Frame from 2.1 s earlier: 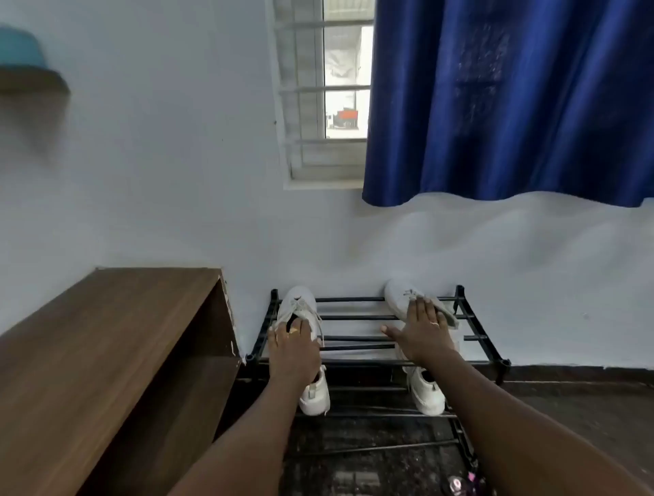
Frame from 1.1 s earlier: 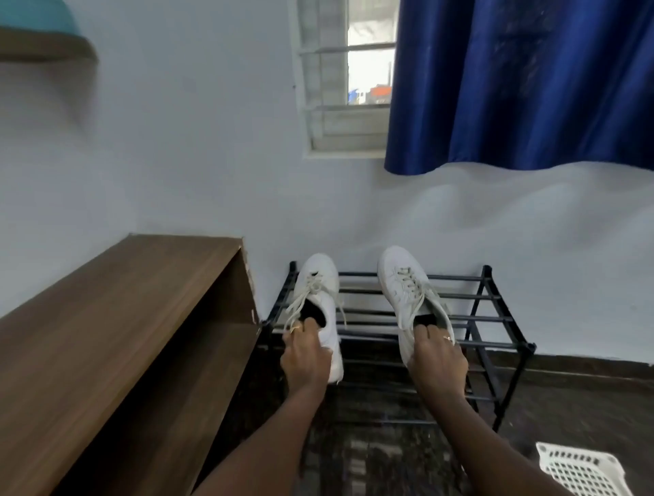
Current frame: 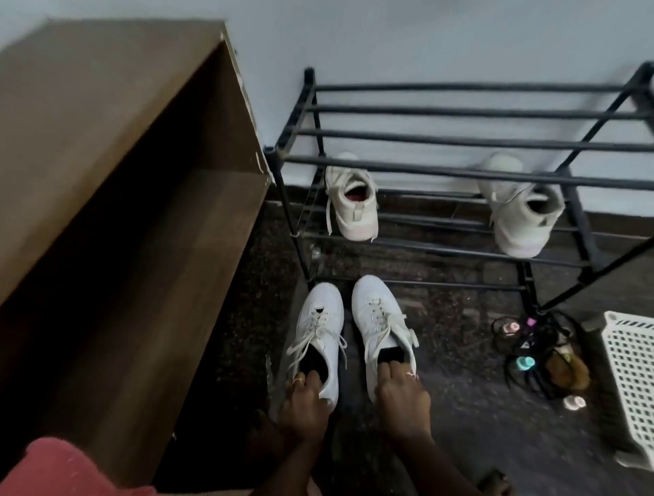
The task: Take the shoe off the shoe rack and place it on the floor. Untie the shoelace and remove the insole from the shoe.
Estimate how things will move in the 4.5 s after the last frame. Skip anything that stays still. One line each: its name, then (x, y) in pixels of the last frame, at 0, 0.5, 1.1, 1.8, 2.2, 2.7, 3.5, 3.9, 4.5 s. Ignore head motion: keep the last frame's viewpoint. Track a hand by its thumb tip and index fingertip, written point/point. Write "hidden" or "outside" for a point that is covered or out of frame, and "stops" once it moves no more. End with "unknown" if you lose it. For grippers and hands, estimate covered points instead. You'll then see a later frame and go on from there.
white low-top sneaker: (382, 329) (368, 322) (368, 328) stops
cream high-top sneaker with red lining: (352, 199) (352, 199) (368, 181) (404, 196) (476, 321) (434, 345) (427, 335) stops
cream high-top sneaker with red lining: (519, 207) (519, 207) (521, 192) (538, 218) (546, 314) (481, 349) (475, 335) (474, 340) (474, 340)
left hand: (336, 392)/(319, 376) (331, 389)/(320, 383) (387, 227)/(360, 192) (406, 244)/(384, 231) (499, 432)/(459, 397) (455, 393)/(428, 378) (420, 377)/(415, 364) (305, 359)/(306, 353) (317, 341)/(319, 339)
right hand: (387, 414)/(383, 398) (353, 398)/(354, 388) (509, 235)/(534, 204) (533, 266)/(540, 272) (545, 388)/(551, 393) (484, 398)/(488, 402) (462, 372)/(466, 368) (348, 342)/(348, 338) (321, 326)/(319, 326)

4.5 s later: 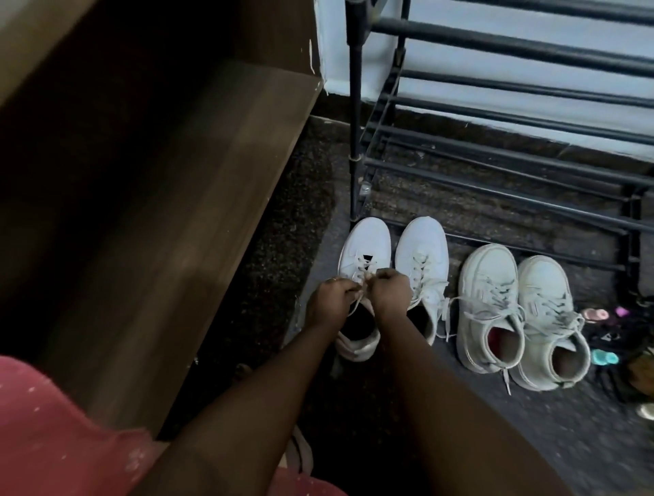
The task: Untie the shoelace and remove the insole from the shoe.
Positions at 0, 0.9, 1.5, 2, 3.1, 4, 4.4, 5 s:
left hand: (359, 291)/(359, 289) (354, 284)/(355, 286) (285, 193)/(301, 198) (297, 111)/(319, 103) (359, 288)/(363, 284) (342, 288)/(347, 289) (343, 213)/(333, 233) outside/(397, 50)
right hand: (366, 276)/(363, 276) (372, 305)/(367, 297) (361, 291)/(360, 290) (376, 224)/(371, 234) (364, 296)/(363, 292) (365, 286)/(365, 292) (398, 232)/(394, 242) outside

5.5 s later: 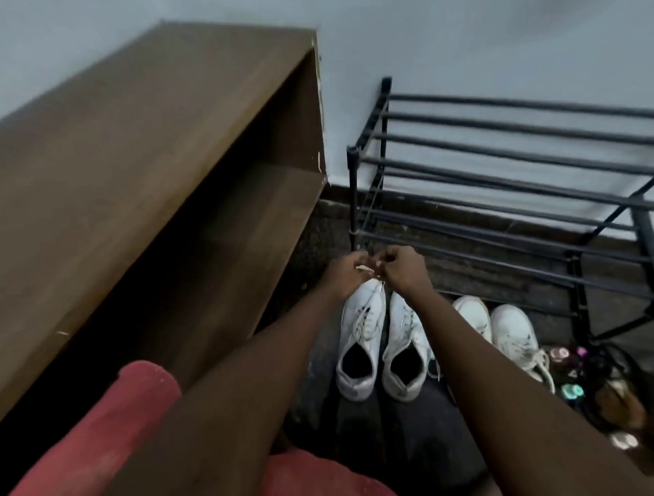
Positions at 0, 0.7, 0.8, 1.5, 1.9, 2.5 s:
white low-top sneaker: (361, 335) (362, 328) (363, 328) (365, 328) (366, 327) (371, 319)
left hand: (370, 275)/(369, 261) (347, 337)/(344, 333) (342, 338)/(343, 335) (348, 356)/(347, 363) (347, 360)/(350, 361) (352, 359)/(351, 357)
right hand: (379, 265)/(373, 268) (380, 338)/(378, 334) (387, 338)/(382, 335) (350, 361)/(352, 365) (355, 354)/(362, 357) (372, 345)/(378, 352)

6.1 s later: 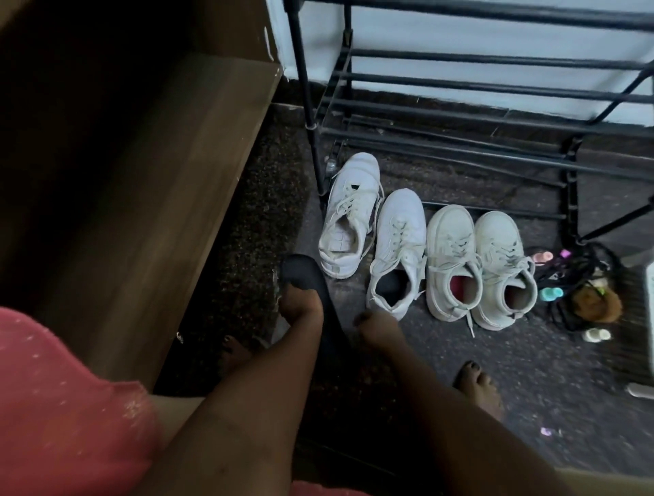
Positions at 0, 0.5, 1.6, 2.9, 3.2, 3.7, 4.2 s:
black insole: (319, 307) (308, 285) stops
left hand: (299, 295)/(287, 287) (402, 253)/(401, 255) (401, 156)/(402, 150) (389, 255)/(389, 254) (397, 256)/(381, 267) (394, 177)/(403, 200) outside/(473, 35)
right hand: (361, 327)/(356, 327) (413, 245)/(420, 263) (420, 241)/(414, 242) (404, 258)/(399, 254) (415, 248)/(409, 246) (463, 196)/(451, 197) (543, 40)/(558, 40)

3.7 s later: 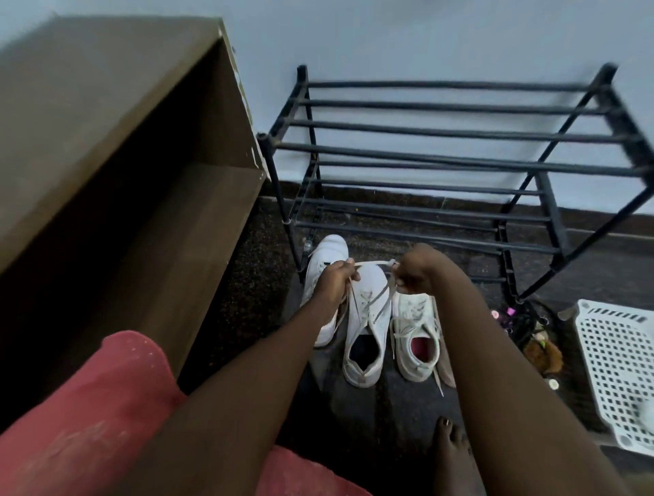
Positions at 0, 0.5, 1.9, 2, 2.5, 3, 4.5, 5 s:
left hand: (350, 259)/(357, 277) (366, 163)/(373, 184) (349, 333)/(347, 332) (355, 335)/(349, 326) (343, 337)/(345, 336) (346, 341)/(354, 340) (346, 342)/(351, 335) (347, 336)/(346, 336)
right hand: (403, 272)/(392, 274) (416, 184)/(419, 189) (359, 340)/(361, 347) (358, 341)/(357, 349) (381, 338)/(378, 339) (356, 336)/(362, 339) (346, 341)/(361, 346) (357, 344)/(360, 349)

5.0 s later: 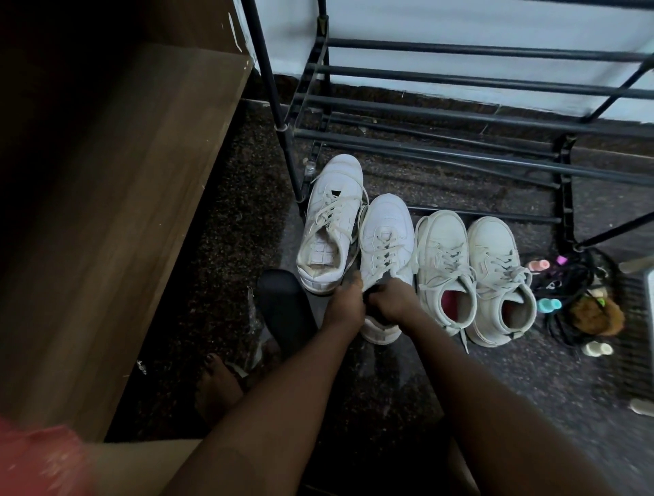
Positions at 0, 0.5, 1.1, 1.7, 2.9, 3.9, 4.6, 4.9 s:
white low-top sneaker: (386, 261) (388, 262) (393, 265) (391, 252) (397, 263) (397, 263) (391, 243) (397, 233)
black insole: hidden hidden hidden (391, 287) (441, 415) (397, 381) (377, 384) (377, 384)
left hand: (358, 286)/(355, 285) (370, 296)/(360, 294) (384, 318)/(393, 323) (370, 293)/(378, 299) (369, 339)/(375, 323) (379, 315)/(362, 328) (357, 291)/(356, 290) (403, 270)/(403, 262)
right hand: (372, 297)/(373, 302) (358, 307)/(376, 297) (393, 313)/(392, 310) (382, 303)/(380, 300) (504, 451)/(491, 448) (436, 381)/(434, 381) (405, 410)/(405, 397) (473, 328)/(474, 325)

